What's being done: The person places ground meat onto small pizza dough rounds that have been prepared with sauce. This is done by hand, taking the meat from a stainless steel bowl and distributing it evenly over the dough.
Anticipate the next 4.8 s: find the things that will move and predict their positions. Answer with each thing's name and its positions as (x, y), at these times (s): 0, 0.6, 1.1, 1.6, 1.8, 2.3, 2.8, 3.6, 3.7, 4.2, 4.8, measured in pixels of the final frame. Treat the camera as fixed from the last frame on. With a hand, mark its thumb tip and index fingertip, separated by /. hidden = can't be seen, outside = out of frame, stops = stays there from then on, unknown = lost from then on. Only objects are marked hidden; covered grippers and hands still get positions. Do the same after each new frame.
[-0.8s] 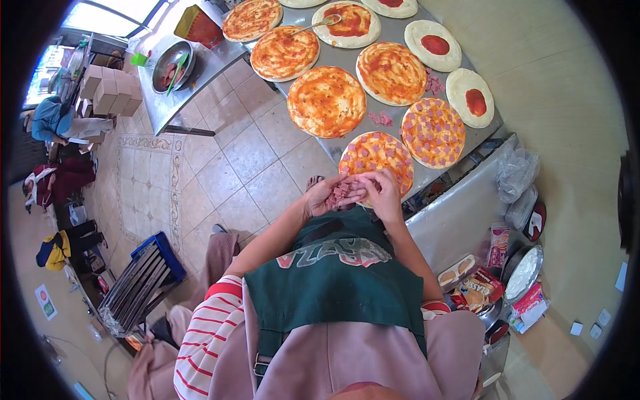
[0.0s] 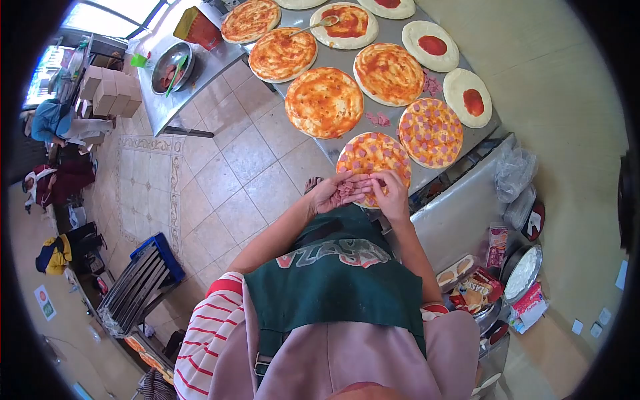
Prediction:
handful of chopped pink meat: (344, 191) (342, 199) (342, 199) (338, 196) (334, 194) (334, 209) (343, 208) (291, 169) (279, 157) (257, 133) (280, 121)
left hand: (351, 171)/(368, 178) (352, 176)/(370, 184) (352, 178)/(370, 186) (346, 173)/(365, 181) (338, 173)/(360, 180) (338, 183)/(357, 192) (347, 183)/(366, 195) (292, 146)/(316, 150) (282, 135)/(306, 140) (264, 110)/(286, 120) (287, 100)/(307, 109)
right hand: (376, 180)/(376, 178) (376, 186)/(377, 182) (376, 189)/(377, 184) (387, 164)/(390, 163) (384, 160)/(388, 159) (344, 197)/(348, 190) (349, 199)/(351, 195) (360, 118)/(359, 116) (358, 112)/(358, 112) (357, 111)/(361, 113) (304, 110)/(310, 106)

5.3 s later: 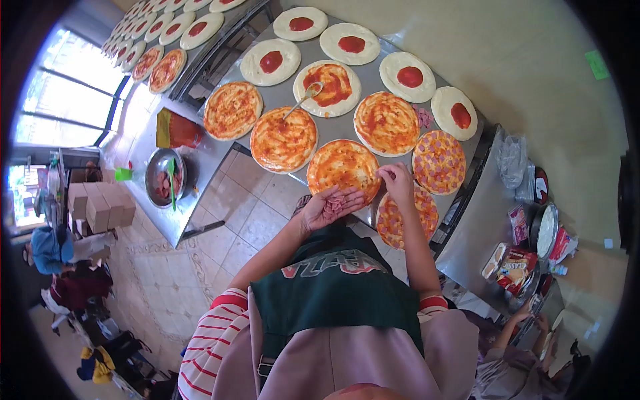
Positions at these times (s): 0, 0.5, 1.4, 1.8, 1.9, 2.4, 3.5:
handful of chopped pink meat: (334, 205) (326, 191) (332, 184) (332, 182) (333, 182) (333, 182) (337, 188)
left hand: (337, 184)/(358, 189) (330, 173)/(347, 179) (344, 170)/(352, 174) (344, 166)/(351, 169) (345, 166)/(351, 169) (343, 166)/(350, 167) (348, 173)/(355, 177)
right hand: (379, 172)/(381, 171) (350, 179)/(354, 172) (355, 173)/(356, 172) (357, 170)/(358, 171) (356, 170)/(359, 170) (382, 162)/(385, 160) (360, 175)/(358, 170)

